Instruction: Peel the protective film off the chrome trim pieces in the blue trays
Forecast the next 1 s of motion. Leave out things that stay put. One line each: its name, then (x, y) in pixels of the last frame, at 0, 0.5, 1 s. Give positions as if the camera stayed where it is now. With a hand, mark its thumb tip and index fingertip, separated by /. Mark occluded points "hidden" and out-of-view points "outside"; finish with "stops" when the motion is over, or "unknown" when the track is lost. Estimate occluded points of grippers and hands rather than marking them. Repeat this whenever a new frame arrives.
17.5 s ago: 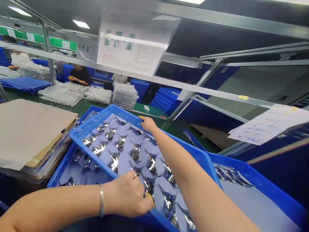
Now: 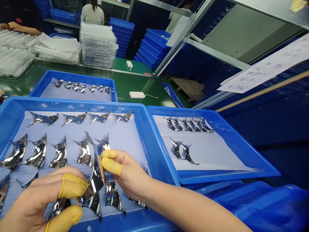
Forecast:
curved chrome trim piece: (95, 171) (89, 176) (88, 176)
right hand: (100, 161)/(103, 171) (96, 164)/(101, 172) (96, 182)/(98, 175)

